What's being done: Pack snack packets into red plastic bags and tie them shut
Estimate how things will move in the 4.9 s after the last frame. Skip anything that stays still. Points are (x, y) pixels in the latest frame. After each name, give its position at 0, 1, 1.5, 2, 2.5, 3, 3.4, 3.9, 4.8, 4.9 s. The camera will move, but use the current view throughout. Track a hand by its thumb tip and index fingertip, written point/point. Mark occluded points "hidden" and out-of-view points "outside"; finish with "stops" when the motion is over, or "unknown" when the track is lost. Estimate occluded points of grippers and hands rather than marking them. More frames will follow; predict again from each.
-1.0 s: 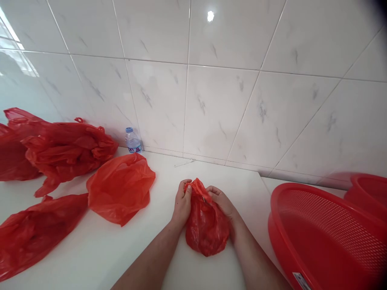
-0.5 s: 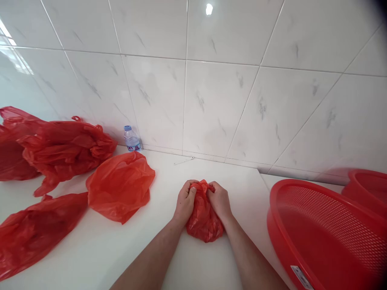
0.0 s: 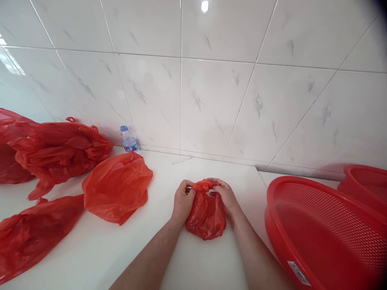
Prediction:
round filled red plastic bag: (206, 213) (203, 199) (204, 202) (172, 259) (29, 256) stops
thin orange-red plastic bag: (117, 188) (117, 188) (117, 188) (117, 188) (117, 188) (119, 185) (188, 201) (166, 203) (182, 191) (184, 192)
left hand: (195, 189)/(195, 190) (179, 184)/(175, 177) (201, 193)/(201, 189) (168, 230)/(171, 233) (34, 237)/outside (141, 212)/(134, 194) (204, 226)/(211, 206) (153, 205)/(150, 188) (174, 191)/(158, 178) (178, 194)/(161, 181)
right hand: (212, 186)/(208, 181) (233, 177)/(232, 176) (211, 182)/(208, 184) (215, 180)/(211, 184) (214, 182)/(211, 186) (214, 181)/(210, 185) (210, 182)/(208, 179) (212, 189)/(209, 189) (219, 185)/(207, 181) (214, 186)/(204, 180)

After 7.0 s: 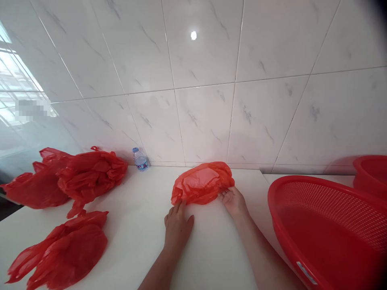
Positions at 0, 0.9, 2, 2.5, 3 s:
thin orange-red plastic bag: (203, 184) (195, 186) (195, 190) (200, 191) (206, 194)
left hand: (189, 217)/(186, 201) (177, 201)/(153, 198) (178, 204)/(176, 199) (177, 203)/(173, 196) (182, 206)/(182, 207)
right hand: (227, 187)/(226, 185) (223, 185)/(220, 183) (220, 187)/(218, 182) (232, 191)/(228, 191) (270, 281)/(267, 263)

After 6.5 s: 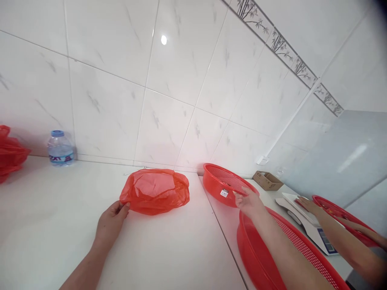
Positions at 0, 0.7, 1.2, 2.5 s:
thin orange-red plastic bag: (155, 192) (139, 195) (138, 195) (149, 193)
red plastic colander basket: (275, 256) (275, 256) hidden (265, 191)
red plastic colander basket: (229, 184) (203, 194) (203, 194) (248, 227)
right hand: (238, 188)/(240, 189) (249, 265)/(240, 256) unknown

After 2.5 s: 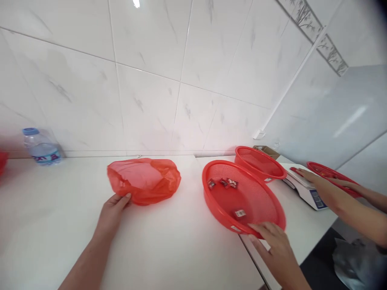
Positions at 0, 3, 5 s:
thin orange-red plastic bag: (144, 180) (170, 206) (170, 212)
red plastic colander basket: (243, 198) (257, 207) (257, 207)
bunch of small snack packets: (226, 187) (224, 174) (173, 213)
left hand: (132, 195)/(132, 193) (135, 216)/(140, 213) (135, 219)/(142, 212)
right hand: (250, 236)/(250, 225) (215, 181)/(214, 181) (191, 212)/(187, 206)

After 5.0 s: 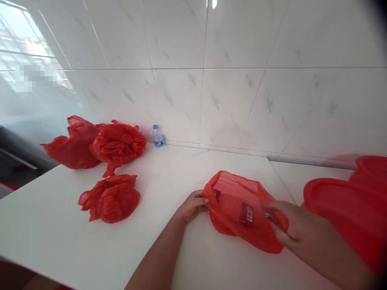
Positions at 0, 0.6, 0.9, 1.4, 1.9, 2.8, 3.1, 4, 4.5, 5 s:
thin orange-red plastic bag: (242, 209) (240, 215) (247, 214) (242, 219) (264, 204) (244, 200) (246, 207) (238, 221) stops
bunch of small snack packets: (243, 212) (238, 211) (238, 211) (236, 216) (248, 217) (232, 214) hidden hidden hidden hidden
left hand: (210, 201)/(215, 198) (205, 191)/(206, 190) (216, 188)/(217, 187) (207, 195)/(207, 194) (234, 144)/(228, 132) unknown
right hand: (269, 221)/(263, 212) (273, 240)/(269, 221) (276, 222)/(275, 212) (283, 226)/(286, 235) (353, 187)/(347, 187) (283, 185)/(280, 175) (274, 184)/(266, 183) (230, 203)/(230, 199) (231, 195)/(230, 197) (242, 195)/(239, 201)

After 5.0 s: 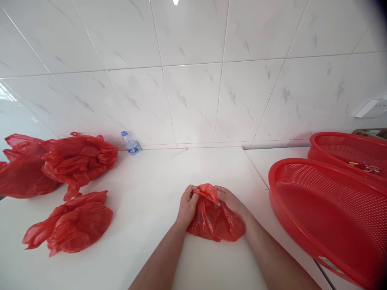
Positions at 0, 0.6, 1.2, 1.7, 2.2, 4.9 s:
thin orange-red plastic bag: (214, 217) (215, 217) (218, 209) (213, 199) (200, 207) hidden
left hand: (200, 191)/(202, 194) (208, 201)/(209, 201) (194, 192)/(196, 193) (184, 189)/(181, 182) (189, 206)/(192, 200) (24, 219)/outside
right hand: (214, 191)/(214, 197) (216, 193)/(214, 192) (233, 180)/(234, 177) (237, 176)/(234, 176) (209, 195)/(207, 191) (208, 196)/(207, 194)

